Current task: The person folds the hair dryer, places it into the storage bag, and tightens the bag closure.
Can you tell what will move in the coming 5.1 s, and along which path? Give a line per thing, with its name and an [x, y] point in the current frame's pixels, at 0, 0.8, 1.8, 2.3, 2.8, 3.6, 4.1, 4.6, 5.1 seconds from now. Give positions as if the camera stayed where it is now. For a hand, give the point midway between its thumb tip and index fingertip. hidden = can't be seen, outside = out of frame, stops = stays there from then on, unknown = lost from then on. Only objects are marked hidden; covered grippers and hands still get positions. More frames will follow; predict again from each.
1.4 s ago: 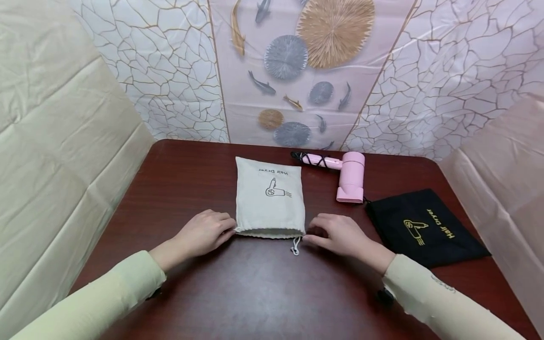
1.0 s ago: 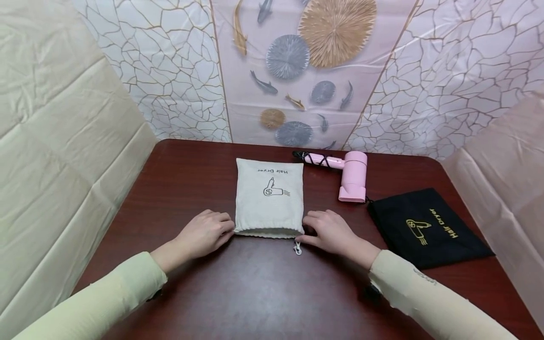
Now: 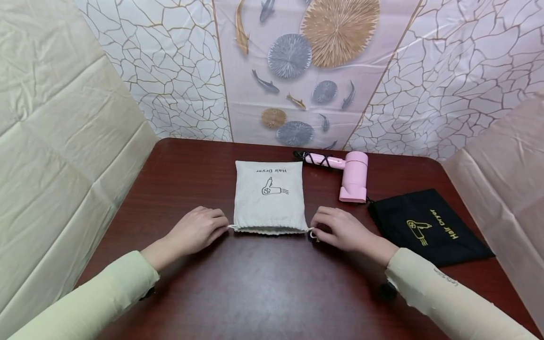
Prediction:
left hand: [233, 228] [209, 194] [207, 190] [228, 191] [237, 192] [229, 195] [227, 199] [224, 207] [224, 210]
right hand: [318, 230] [349, 209] [332, 206] [315, 202] [313, 201] [361, 182] [366, 183] [360, 181] [351, 185]

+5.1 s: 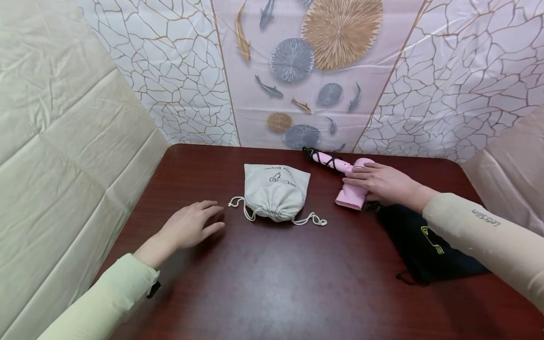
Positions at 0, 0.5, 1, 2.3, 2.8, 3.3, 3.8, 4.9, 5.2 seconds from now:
pink folding hair dryer: [353, 178] [345, 181] [344, 191] [342, 196] [342, 199] [349, 209] [351, 213] [332, 228] [332, 228]
left hand: [229, 215] [230, 217] [232, 218] [233, 219] [233, 216] [247, 197] [280, 180] [319, 189] [317, 192]
right hand: [359, 189] [346, 192] [346, 202] [337, 208] [338, 211] [347, 220] [348, 228] [328, 246] [328, 245]

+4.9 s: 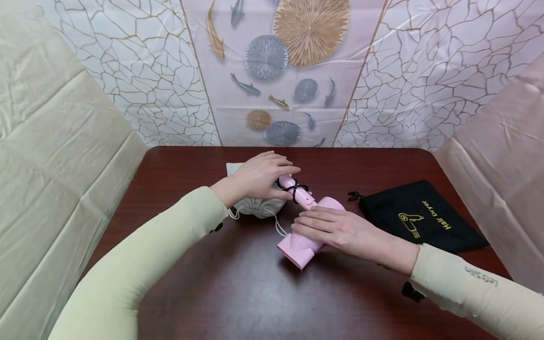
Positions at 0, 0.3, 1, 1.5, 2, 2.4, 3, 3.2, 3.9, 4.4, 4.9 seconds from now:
pink folding hair dryer: [312, 219] [312, 219] [312, 216] [311, 214] [307, 207] [310, 206] [309, 206] [308, 207] [309, 213] [307, 214] [304, 212]
left hand: [300, 183] [298, 187] [293, 188] [291, 188] [292, 186] [292, 182] [291, 186] [288, 188] [285, 198] stops
right hand: [310, 237] [310, 236] [311, 232] [308, 228] [306, 221] [312, 221] [311, 221] [309, 222] [311, 227] [309, 229] [307, 224]

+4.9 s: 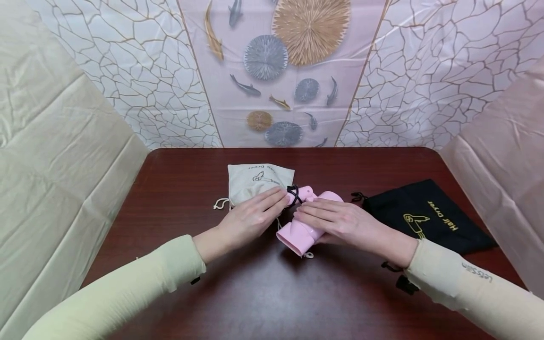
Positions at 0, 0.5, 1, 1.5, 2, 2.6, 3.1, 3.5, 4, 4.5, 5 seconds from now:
pink folding hair dryer: [306, 215] [304, 216] [305, 214] [310, 210] [315, 214] [316, 226] stops
left hand: [285, 204] [283, 211] [287, 215] [290, 211] [286, 217] [278, 225] [271, 231] [273, 231] [286, 230] [297, 230] [309, 229]
right hand: [309, 227] [307, 227] [309, 226] [315, 221] [323, 224] [324, 234] [317, 231] [328, 230] [361, 217] [386, 230] [387, 230]

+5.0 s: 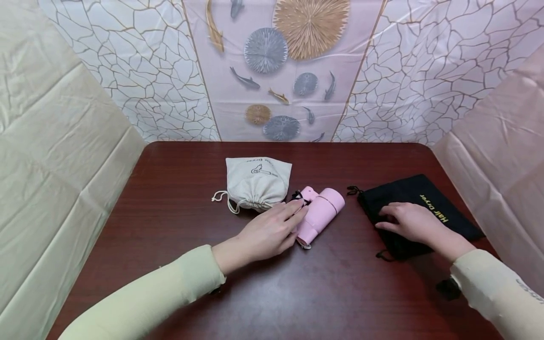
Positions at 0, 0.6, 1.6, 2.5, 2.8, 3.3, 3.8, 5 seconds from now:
pink folding hair dryer: [314, 213] [315, 214] [314, 212] [315, 210] [317, 212] [319, 210] [328, 218] [339, 237]
black drawstring bag: [416, 212] [408, 213] [394, 208] [390, 209] [390, 209] [383, 208] [368, 204] [364, 199]
left hand: [306, 219] [323, 217] [328, 217] [324, 211] [325, 214] [324, 215] [335, 223] [348, 248]
right hand: [382, 222] [387, 207] [389, 190] [382, 193] [380, 193] [375, 191] [362, 191] [354, 195]

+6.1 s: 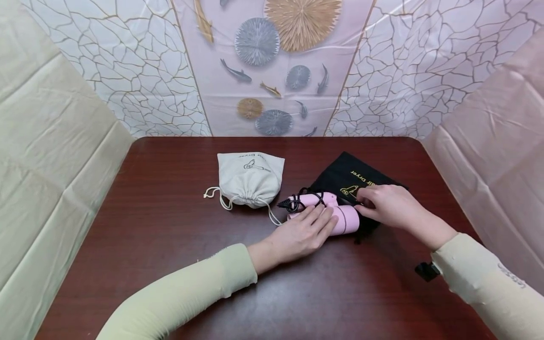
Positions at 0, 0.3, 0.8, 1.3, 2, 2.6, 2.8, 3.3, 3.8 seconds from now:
left hand: [334, 224] [332, 220] [334, 214] [337, 212] [334, 214] [324, 217] [324, 215] [333, 212] [332, 221]
right hand: [362, 206] [366, 208] [360, 211] [353, 206] [349, 210] stops

